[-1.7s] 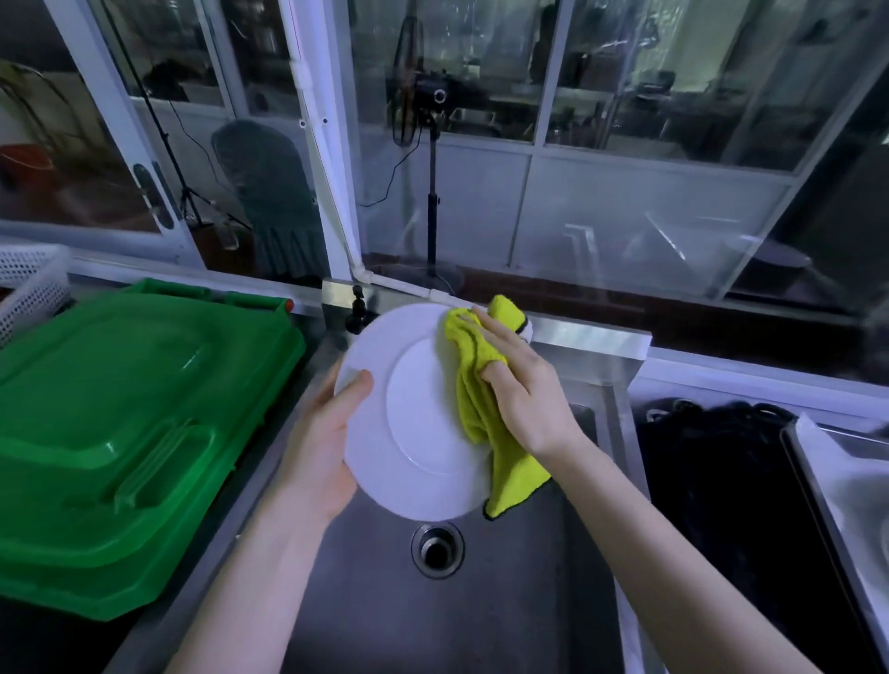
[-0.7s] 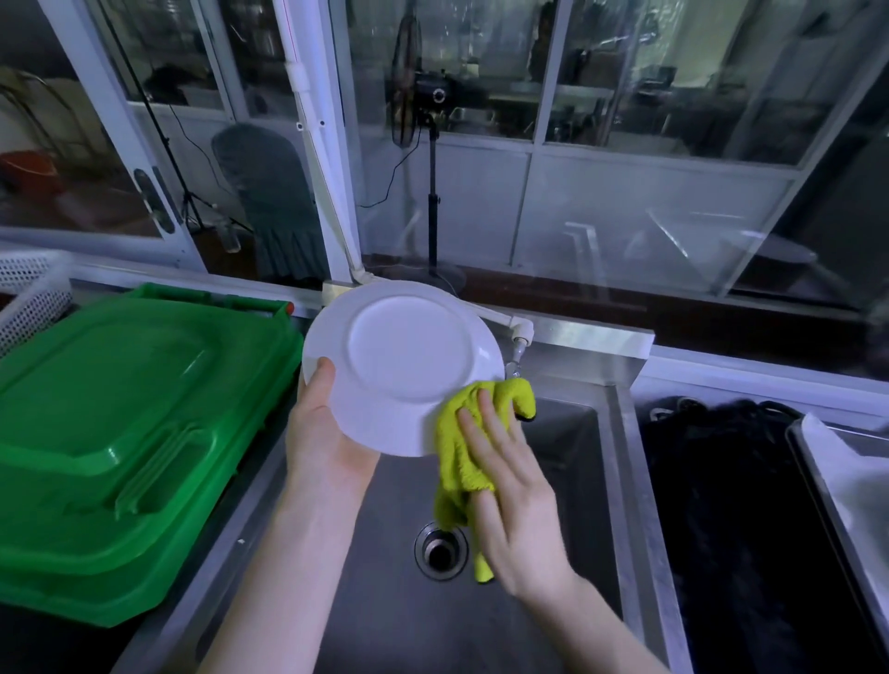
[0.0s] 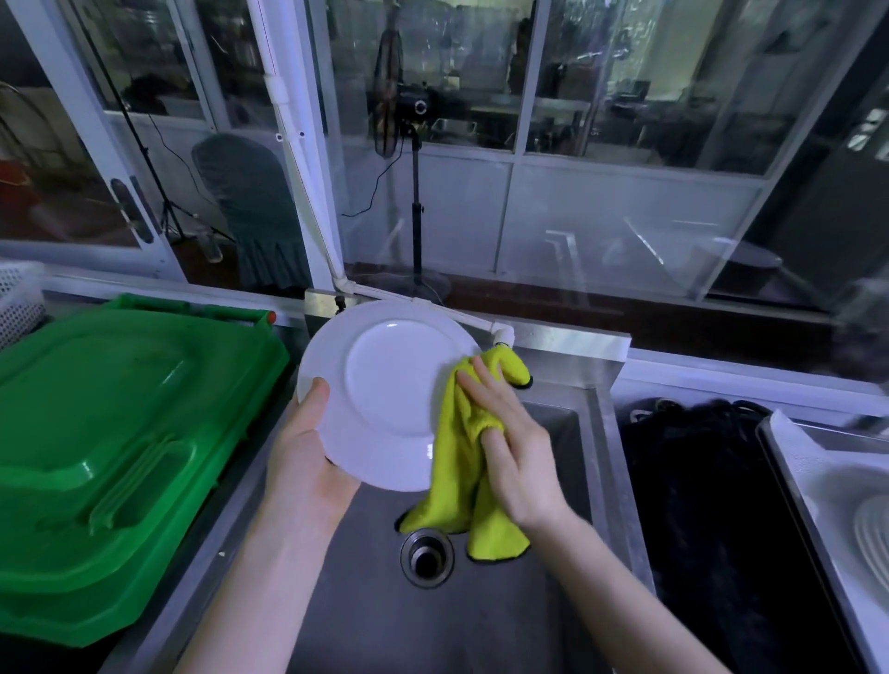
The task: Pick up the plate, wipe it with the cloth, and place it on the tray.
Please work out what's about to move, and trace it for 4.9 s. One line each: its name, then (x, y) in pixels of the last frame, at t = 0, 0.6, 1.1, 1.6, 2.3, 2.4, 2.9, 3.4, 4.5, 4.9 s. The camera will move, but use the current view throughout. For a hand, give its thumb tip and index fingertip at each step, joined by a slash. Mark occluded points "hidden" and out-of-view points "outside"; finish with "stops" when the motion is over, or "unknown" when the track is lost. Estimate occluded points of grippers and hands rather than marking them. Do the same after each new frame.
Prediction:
white plate: (393, 393) (407, 412) (400, 385) (398, 393) (442, 422) (460, 419) (512, 488) (587, 534) outside outside
yellow cloth: (467, 456) (491, 454) (425, 483) (428, 486) (463, 499) (470, 492) (578, 567) (609, 638) (640, 617) (640, 617)
left hand: (322, 378)/(351, 361) (341, 382)/(373, 362) (363, 381)/(383, 369) (360, 386)/(374, 369) (404, 399)/(418, 383) (420, 405)/(434, 395) (472, 453)/(484, 432) (551, 492)/(564, 474) (793, 561)/(826, 540) outside
right hand: (490, 427)/(464, 373) (514, 403)/(483, 363) (453, 421)/(426, 364) (459, 410)/(436, 357) (509, 468)/(486, 413) (493, 509)/(466, 446) (638, 547)/(609, 513) (668, 638)/(635, 552) outside outside

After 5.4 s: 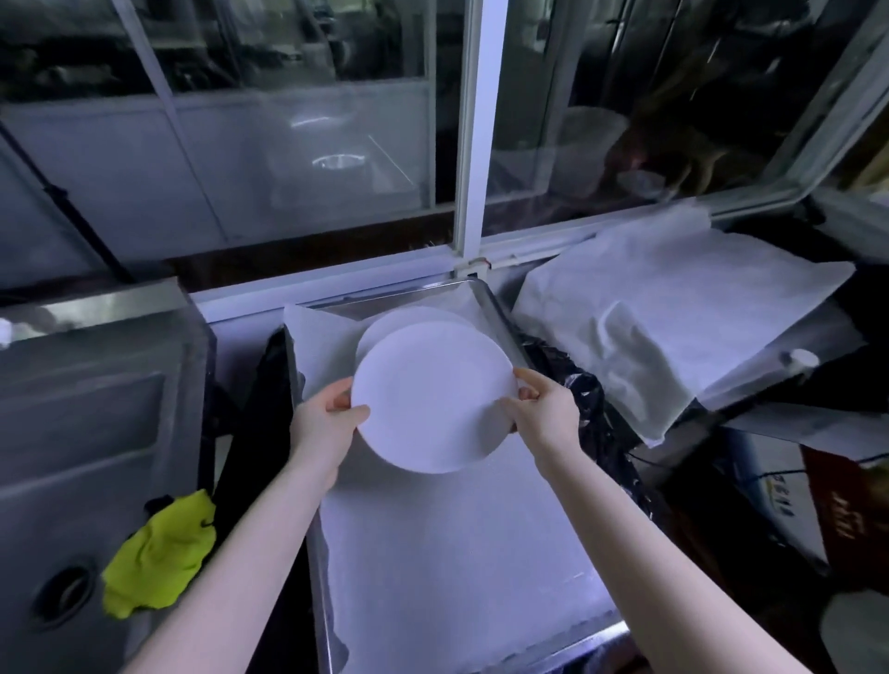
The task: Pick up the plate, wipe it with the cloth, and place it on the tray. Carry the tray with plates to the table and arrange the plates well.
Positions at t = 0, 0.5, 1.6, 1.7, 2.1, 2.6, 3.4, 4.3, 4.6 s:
white plate: (435, 397) (424, 362) hidden hidden hidden hidden hidden hidden hidden
stack of white plates: (410, 322) (410, 322) (421, 358) (421, 360) (417, 355) (413, 352) (576, 411) hidden hidden
left hand: (362, 418)/(365, 382) (367, 377)/(371, 355) (399, 372)/(371, 357) (398, 373)/(371, 357) (394, 371)/(362, 354) (389, 368)/(357, 348) (533, 411)/(511, 357) unknown
right hand: (511, 406)/(500, 377) (480, 359)/(484, 337) (446, 368)/(468, 358) (446, 369)/(469, 359) (443, 358)/(468, 342) (440, 358)/(464, 342) (624, 431)/(666, 399) unknown

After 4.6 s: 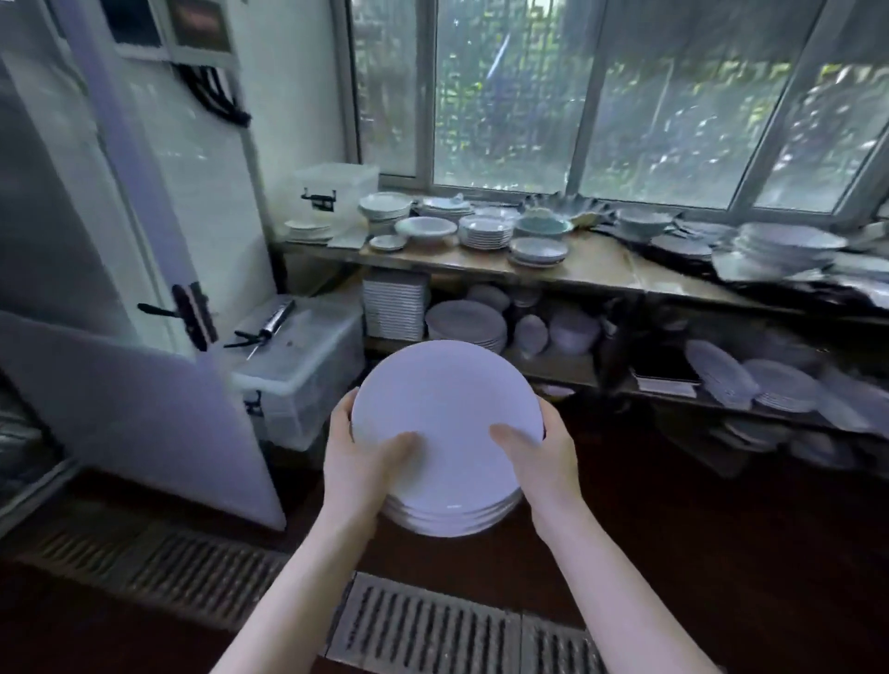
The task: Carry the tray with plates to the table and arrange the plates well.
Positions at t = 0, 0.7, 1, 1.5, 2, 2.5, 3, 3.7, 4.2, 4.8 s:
stack of white plates: (447, 435) (647, 325) (665, 298) (645, 258) (637, 247) (610, 255) (609, 256) (611, 257) (611, 257) hidden
left hand: (409, 435)/(368, 389) (624, 321)/(597, 298) (646, 295)/(618, 280) (632, 255)/(613, 246) (625, 249)/(609, 240) (603, 254)/(585, 252) (601, 255)/(585, 252) (594, 245)/(583, 242) (556, 257)/(548, 254) (657, 430)/(642, 443)
right hand: (495, 427)/(513, 390) (679, 328)/(695, 311) (690, 301)/(706, 286) (663, 261)/(677, 249) (651, 248)/(659, 239) (623, 256)/(629, 250) (621, 259)/(630, 252) (626, 241)/(629, 237) (566, 251)/(557, 248) (576, 379)/(557, 385)

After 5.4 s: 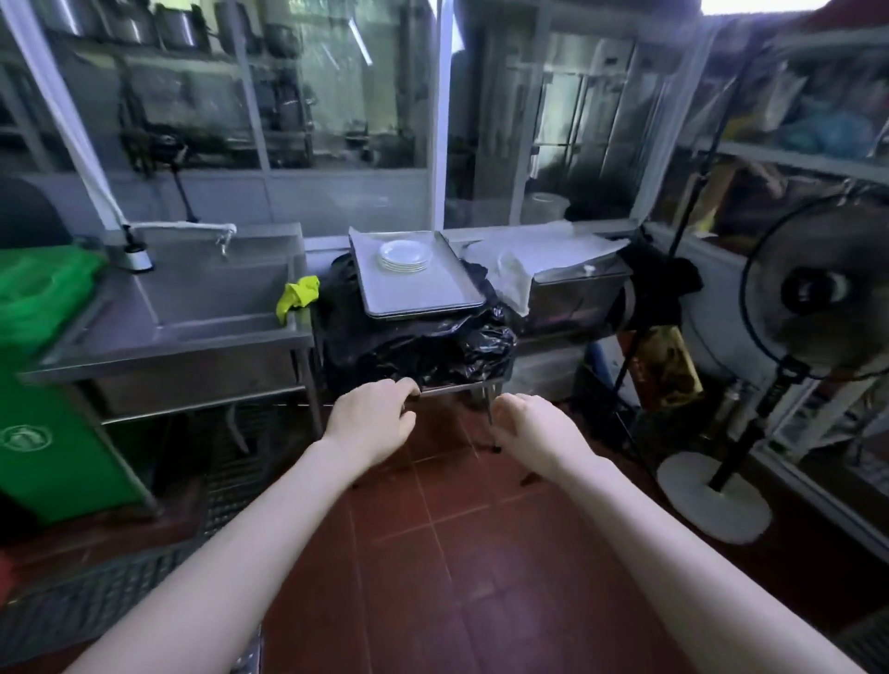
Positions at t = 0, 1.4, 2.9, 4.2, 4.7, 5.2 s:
stack of white plates: (404, 254) (404, 254) (441, 240) outside hidden hidden
left hand: (410, 407)/(417, 389) (400, 249)/(393, 241) (431, 243)/(426, 227) outside unknown
right hand: (493, 427)/(495, 418) (427, 247)/(426, 241) (450, 245)/(466, 231) outside unknown

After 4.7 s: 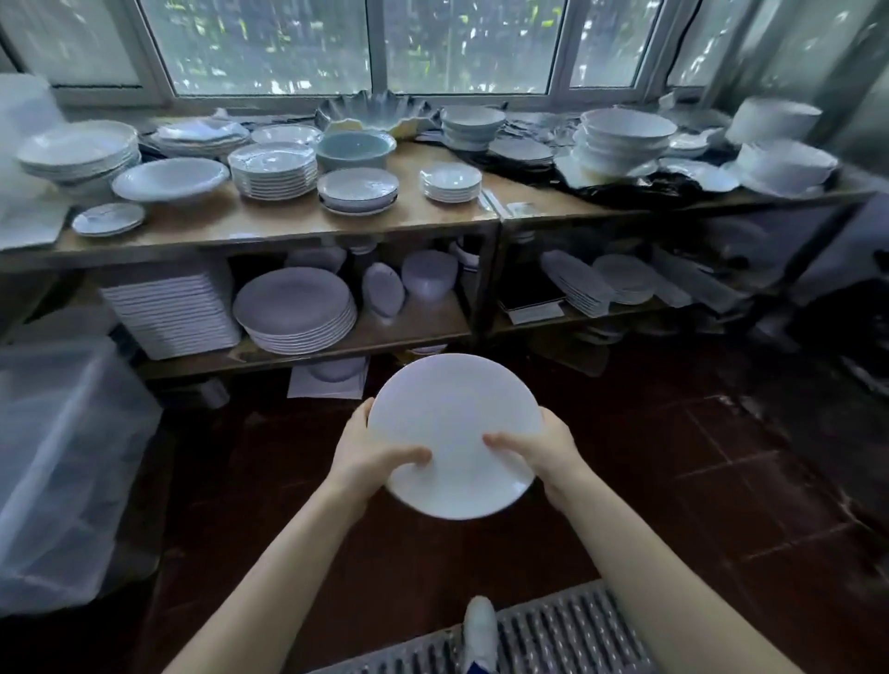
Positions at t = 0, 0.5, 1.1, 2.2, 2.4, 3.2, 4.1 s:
stack of white plates: (454, 435) (512, 260) (494, 171) (454, 160) stops
left hand: (431, 458)/(399, 406) (493, 272)/(473, 242) (484, 175)/(467, 164) (451, 164)/(430, 158) (451, 164)/(431, 157) (451, 166)/(430, 164) (444, 159)/(429, 159)
right hand: (483, 441)/(503, 415) (529, 268)/(546, 260) (508, 174)/(516, 175) (463, 163)/(469, 163) (463, 164)/(469, 164) (463, 168)/(469, 166) (469, 152)/(466, 157)

